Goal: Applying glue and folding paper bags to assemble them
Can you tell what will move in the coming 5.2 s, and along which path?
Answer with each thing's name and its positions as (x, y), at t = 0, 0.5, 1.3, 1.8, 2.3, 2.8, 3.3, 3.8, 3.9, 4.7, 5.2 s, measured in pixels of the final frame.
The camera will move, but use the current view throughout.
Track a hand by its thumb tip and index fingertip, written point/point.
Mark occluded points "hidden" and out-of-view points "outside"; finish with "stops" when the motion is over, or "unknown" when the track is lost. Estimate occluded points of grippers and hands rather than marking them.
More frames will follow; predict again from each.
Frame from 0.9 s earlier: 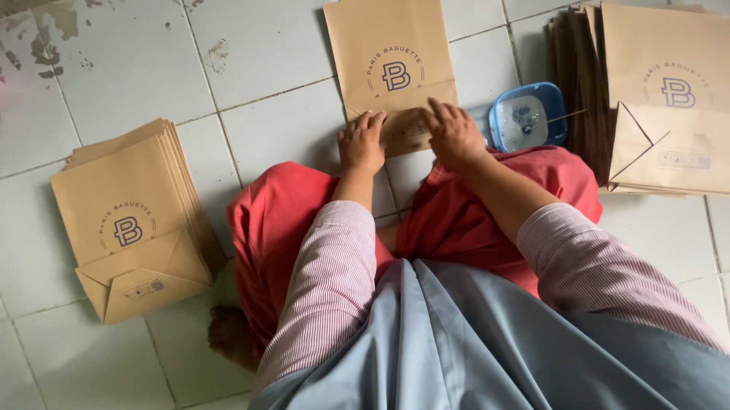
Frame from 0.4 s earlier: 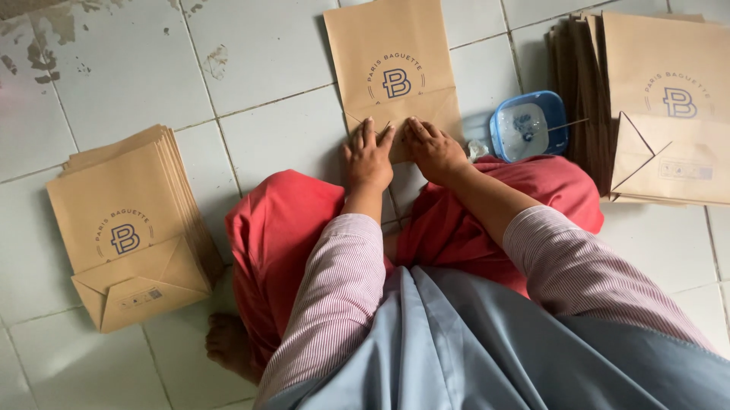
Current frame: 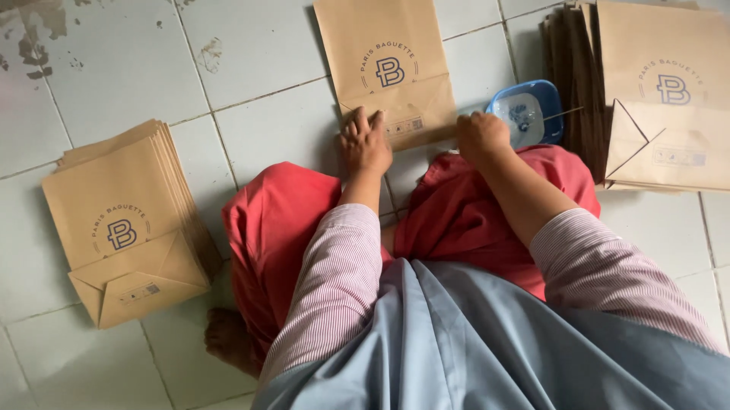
small crumpled white wiping cloth: (456, 134) (433, 124) hidden hidden hidden (426, 121) (406, 145) (386, 169) (381, 174) stops
left hand: (383, 142)/(380, 115) (423, 176)/(422, 145) (435, 170)/(413, 148) (430, 182)/(418, 143) (426, 179)/(416, 143) (427, 178)/(416, 143) (419, 178)/(417, 142) (415, 152)/(401, 128) (399, 134)/(379, 121) (361, 148)/(352, 141) (355, 146)/(352, 140)
right hand: (464, 135)/(465, 131) (443, 118)/(444, 107) (359, 146)/(364, 141) (383, 110)/(383, 109) (416, 105)/(413, 102) (435, 118)/(435, 113) (445, 151)/(446, 149) (442, 147)/(448, 144) (443, 129)/(448, 124) (418, 124)/(418, 115) (410, 126)/(410, 122)

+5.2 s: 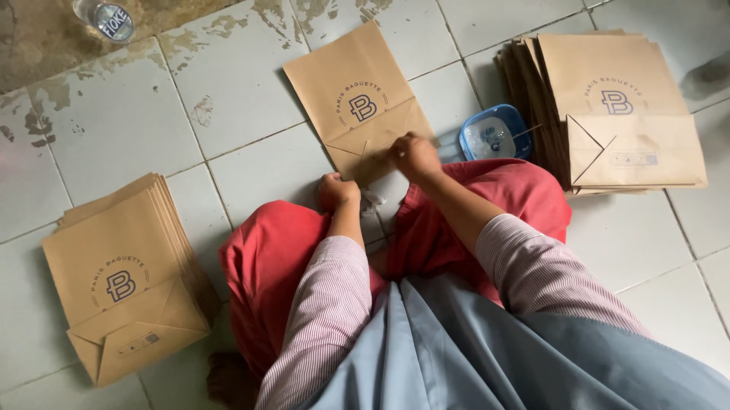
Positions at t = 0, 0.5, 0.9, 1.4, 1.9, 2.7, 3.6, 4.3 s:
brown Paris Baguette paper bag: (360, 104) (365, 115) (369, 122) (478, 62) (650, 107) (658, 113) (625, 120) (625, 132)
left hand: (343, 180)/(339, 174) (338, 170)/(325, 165) (321, 163)/(304, 150) (398, 145)/(376, 108) (570, 168)/(544, 137) (603, 144)/(570, 143) (381, 168)/(385, 155) (356, 196)/(360, 194)
right hand: (391, 156)/(391, 153) (417, 137)/(434, 124) (414, 146)/(423, 136) (518, 105)/(530, 77) (716, 150)/outside (575, 157)/(595, 134) (571, 137)/(603, 106) (371, 201)/(359, 186)

